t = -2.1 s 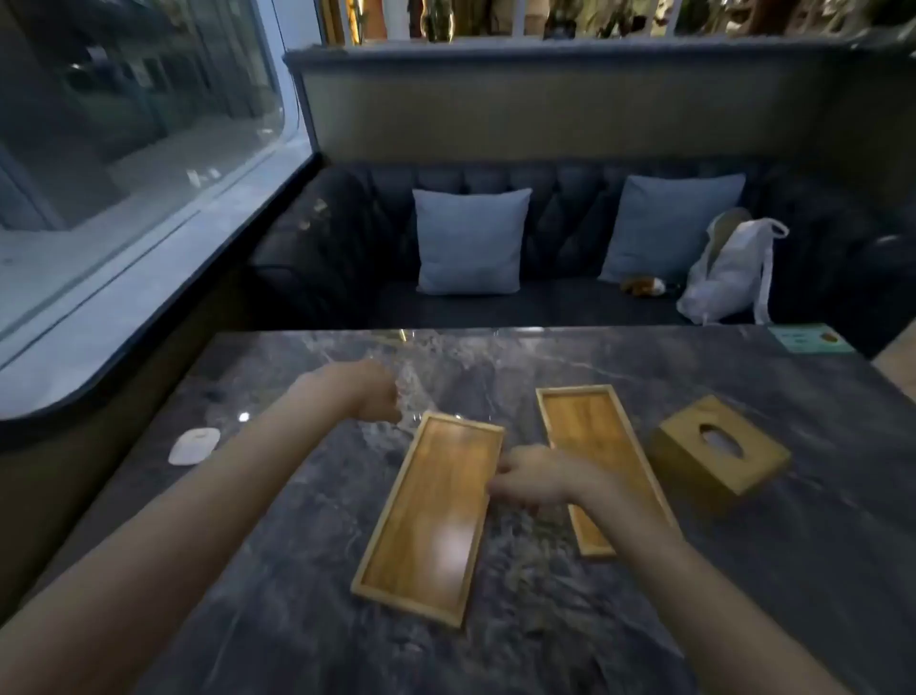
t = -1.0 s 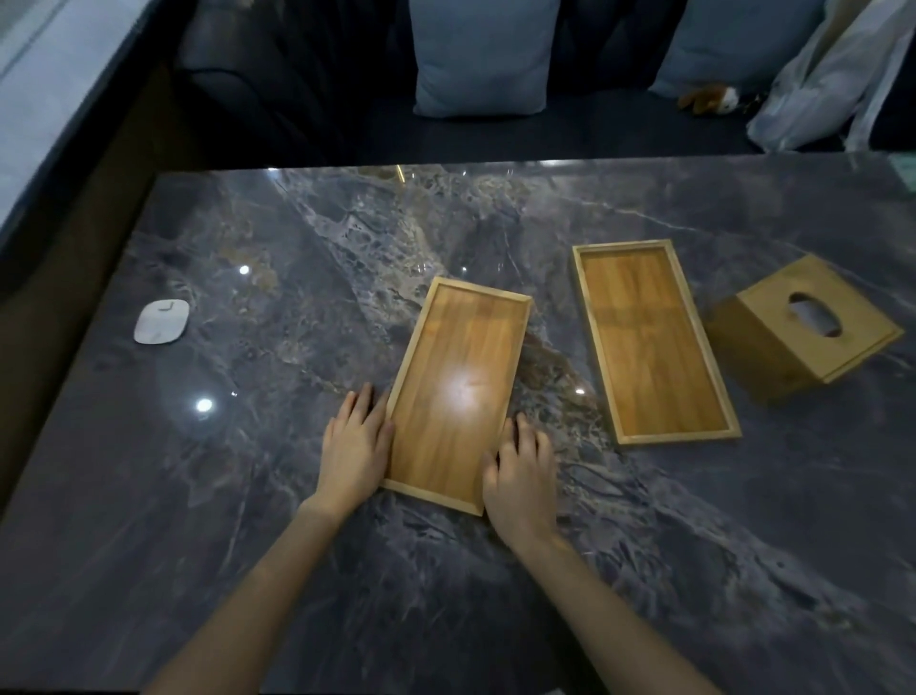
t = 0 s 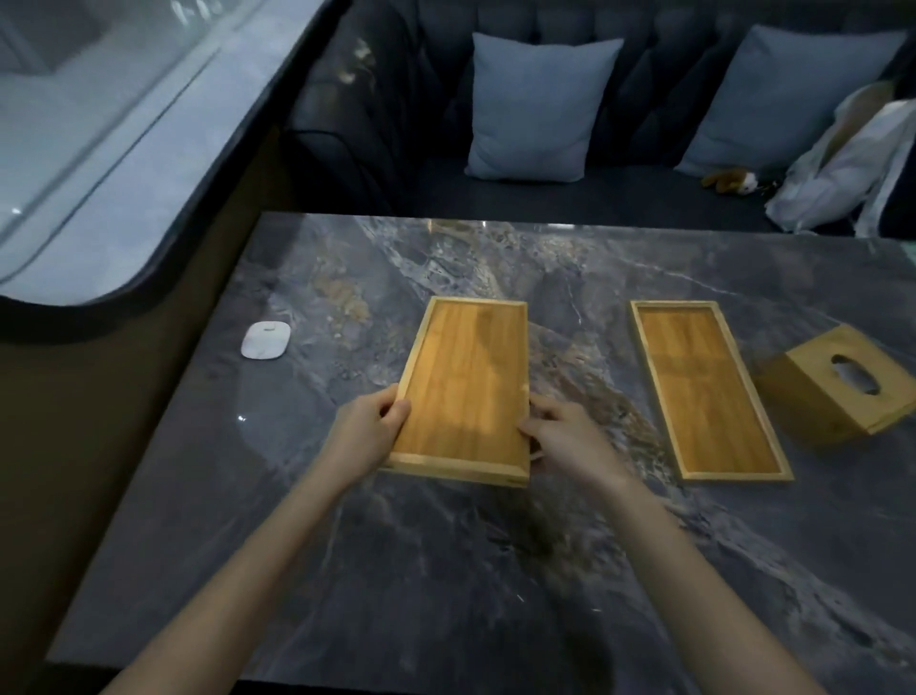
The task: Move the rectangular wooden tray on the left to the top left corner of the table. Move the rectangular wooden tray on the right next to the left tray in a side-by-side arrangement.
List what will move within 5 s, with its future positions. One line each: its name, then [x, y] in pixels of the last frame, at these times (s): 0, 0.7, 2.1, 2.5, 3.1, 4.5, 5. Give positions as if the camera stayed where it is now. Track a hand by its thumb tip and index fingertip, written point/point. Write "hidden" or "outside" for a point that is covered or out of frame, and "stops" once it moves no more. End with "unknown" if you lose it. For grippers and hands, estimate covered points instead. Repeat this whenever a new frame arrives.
rectangular wooden tray: [464, 385] [230, 388] [225, 389] [225, 387] [225, 389] hidden hidden
rectangular wooden tray: [707, 385] [707, 385] [707, 385] [707, 385] [707, 385] [707, 385] [684, 392]
left hand: [402, 393]/[408, 396] [165, 410]/[169, 390] [156, 419]/[165, 435] [154, 422]/[163, 435] [153, 428]/[163, 436] [666, 369]/[654, 344] [675, 406]/[643, 371]
right hand: [516, 414]/[500, 407] [276, 420]/[267, 388] [246, 445]/[260, 403] [246, 443]/[256, 405] [241, 437]/[250, 424] [800, 441]/[803, 423] [778, 455]/[776, 431]

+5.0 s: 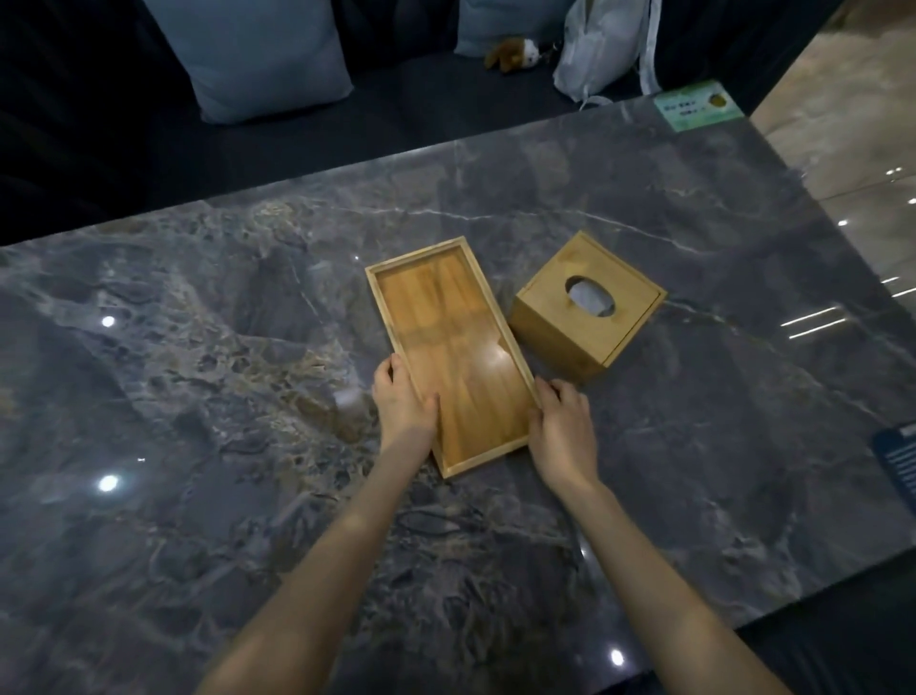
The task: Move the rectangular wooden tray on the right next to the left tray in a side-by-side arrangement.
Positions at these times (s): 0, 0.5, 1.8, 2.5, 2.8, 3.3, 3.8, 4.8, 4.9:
rectangular wooden tray: [455, 355] [455, 358] [25, 484] outside outside outside outside outside outside
left hand: [432, 388]/[393, 355] [416, 395]/[418, 369] outside outside outside outside outside outside outside
right hand: [541, 407]/[541, 376] [537, 406]/[523, 390] [151, 554]/[149, 501] [65, 602]/[62, 554] [53, 597]/[50, 557] [56, 603]/[54, 567] [43, 613]/[39, 583] [19, 637]/[19, 610] [20, 638]/[24, 609]

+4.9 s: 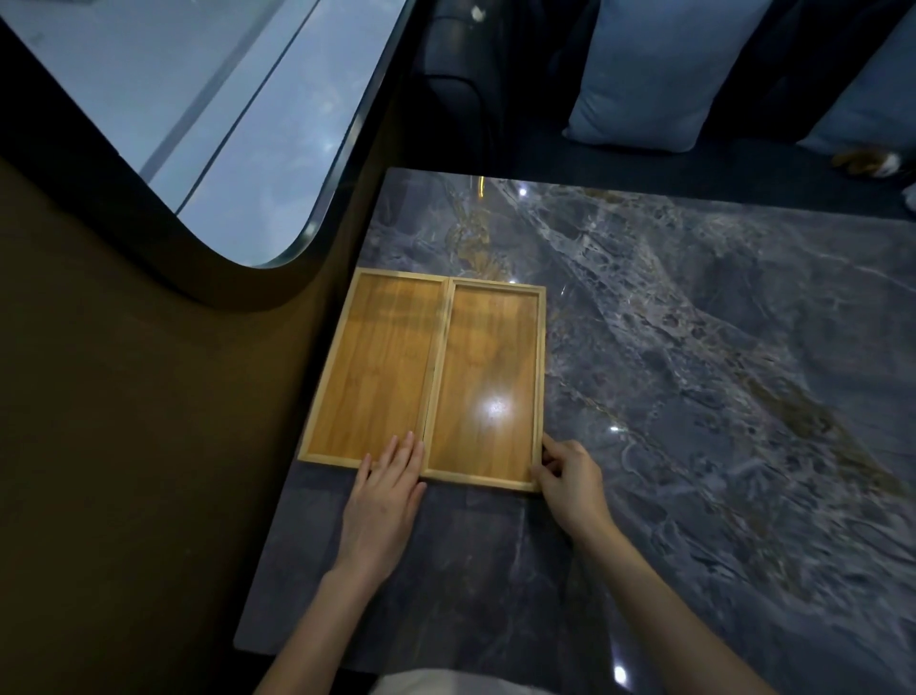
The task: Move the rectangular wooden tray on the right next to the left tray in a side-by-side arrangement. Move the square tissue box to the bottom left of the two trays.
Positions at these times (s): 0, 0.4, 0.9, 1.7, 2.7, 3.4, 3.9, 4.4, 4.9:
square wooden tissue box: outside outside outside outside outside outside outside outside [532, 516]
left hand: [422, 481]/[419, 437] [406, 505]/[419, 454] [391, 513]/[415, 463] [600, 375]/[574, 377] outside outside outside [795, 365]/[782, 358] [441, 441]/[439, 405]
right hand: [534, 461]/[527, 442] [535, 464]/[527, 444] [533, 460]/[528, 446] [739, 479]/[725, 482] outside outside outside [860, 470]/[845, 459] [516, 537]/[500, 524]

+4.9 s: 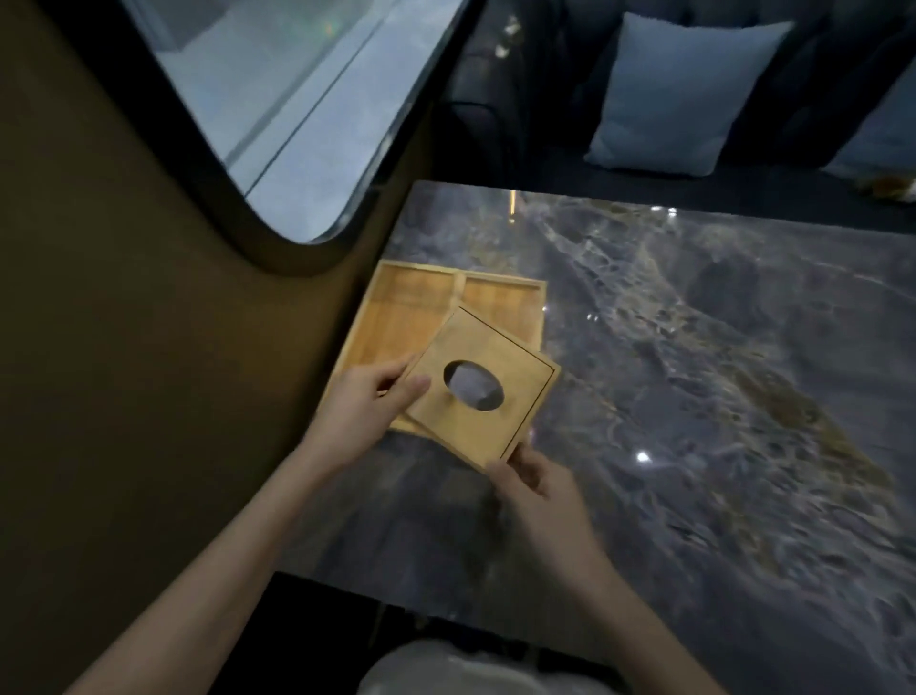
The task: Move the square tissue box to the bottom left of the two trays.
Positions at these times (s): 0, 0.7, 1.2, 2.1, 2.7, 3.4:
square wooden tissue box: [474, 387] [304, 486] [287, 488] [286, 487] [272, 458] [271, 453]
left hand: [428, 374]/[431, 351] [278, 485]/[280, 454] [272, 487]/[273, 462] [301, 524]/[297, 510] [287, 499]/[283, 486] [285, 492]/[288, 484]
right hand: [487, 461]/[476, 454] [350, 553]/[338, 543] [331, 553]/[322, 550] [375, 448]/[378, 427] [356, 431]/[356, 414] [352, 421]/[355, 403]

